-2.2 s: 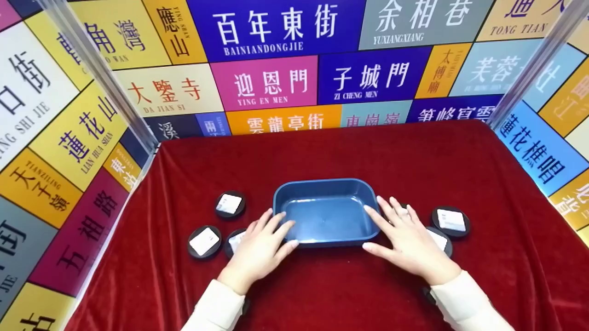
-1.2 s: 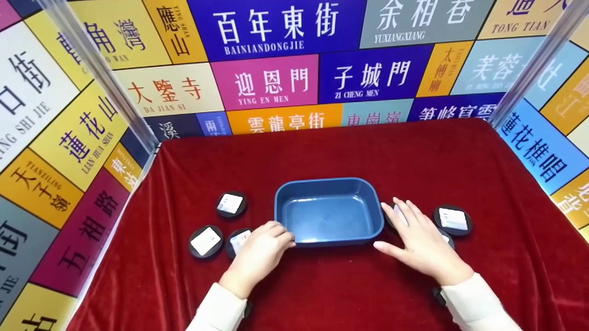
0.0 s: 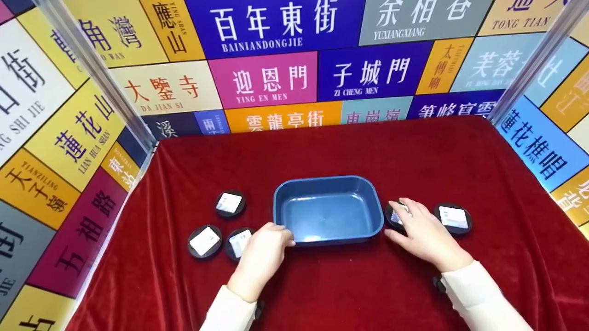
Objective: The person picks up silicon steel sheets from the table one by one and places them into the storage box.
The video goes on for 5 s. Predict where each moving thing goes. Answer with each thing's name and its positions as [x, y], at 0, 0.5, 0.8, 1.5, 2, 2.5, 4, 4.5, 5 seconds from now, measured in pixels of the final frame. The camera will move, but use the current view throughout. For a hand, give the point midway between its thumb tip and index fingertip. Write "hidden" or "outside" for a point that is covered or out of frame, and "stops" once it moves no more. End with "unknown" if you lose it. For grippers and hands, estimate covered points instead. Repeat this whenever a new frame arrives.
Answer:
round black disc with white label: [398, 215] [398, 215] [399, 215] [398, 216] [398, 215] [397, 215] [400, 207] [398, 205] [395, 203]

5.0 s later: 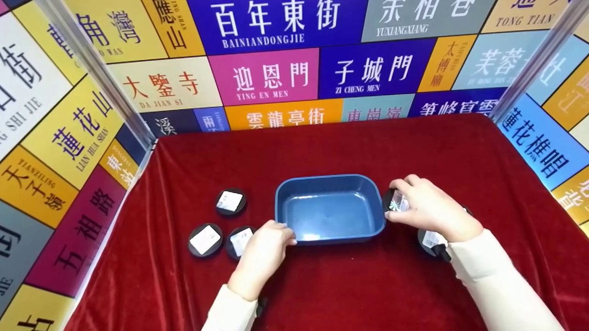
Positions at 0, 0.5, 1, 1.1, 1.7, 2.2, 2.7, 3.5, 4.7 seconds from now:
round black disc with white label: [398, 201] [390, 196] [382, 192] [380, 191] [370, 191] [361, 189] [355, 190] [338, 188] [324, 191]
right hand: [395, 198] [387, 193] [379, 190] [377, 189] [367, 189] [357, 188] [351, 188] [336, 187] [323, 190]

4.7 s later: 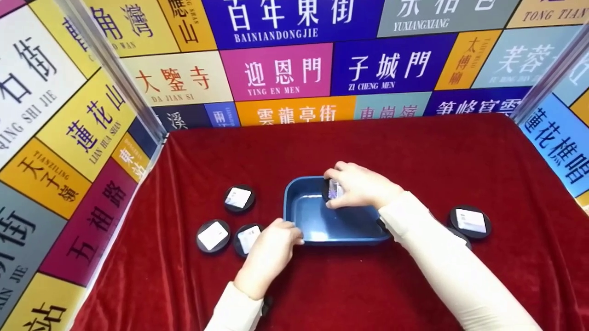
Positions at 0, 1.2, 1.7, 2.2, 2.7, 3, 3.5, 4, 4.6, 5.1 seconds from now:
round black disc with white label: [334, 190] [316, 201] [313, 206] [311, 208] [308, 208] [307, 208] [305, 208] [305, 206] stops
right hand: [332, 190] [315, 198] [312, 203] [309, 208] [307, 207] [306, 207] [306, 209] [305, 206] [309, 197] [310, 192]

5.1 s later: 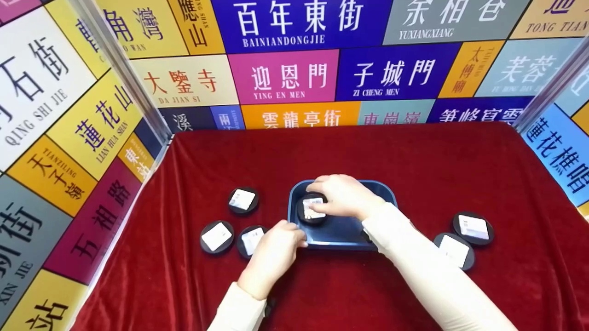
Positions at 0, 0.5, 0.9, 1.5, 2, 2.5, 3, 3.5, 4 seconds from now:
right hand: [314, 195] [317, 192] [319, 192] [324, 192] [328, 194] [335, 194] [339, 196] [343, 200] [350, 202]

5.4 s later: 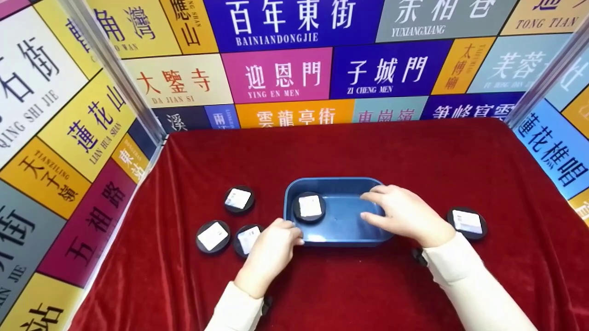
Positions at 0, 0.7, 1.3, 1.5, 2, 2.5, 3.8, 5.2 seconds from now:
right hand: [367, 204] [376, 205] [384, 206] [386, 205] [392, 205] [400, 207] [421, 218] [430, 234]

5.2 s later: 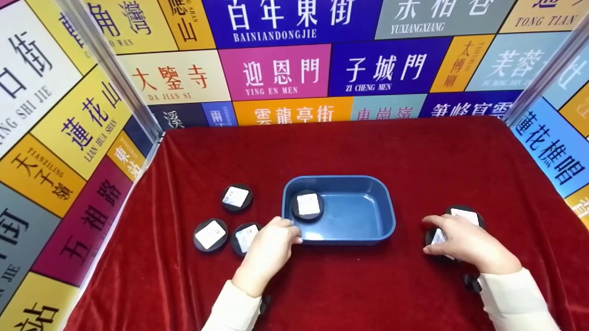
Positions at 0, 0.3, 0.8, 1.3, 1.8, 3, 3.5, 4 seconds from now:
round black disc with white label: [442, 241] [442, 241] [440, 241] [439, 242] [436, 240] [433, 234] [431, 227] [428, 222]
right hand: [428, 232] [428, 233] [429, 238] [431, 239] [429, 236] [427, 228] [426, 221] [423, 215]

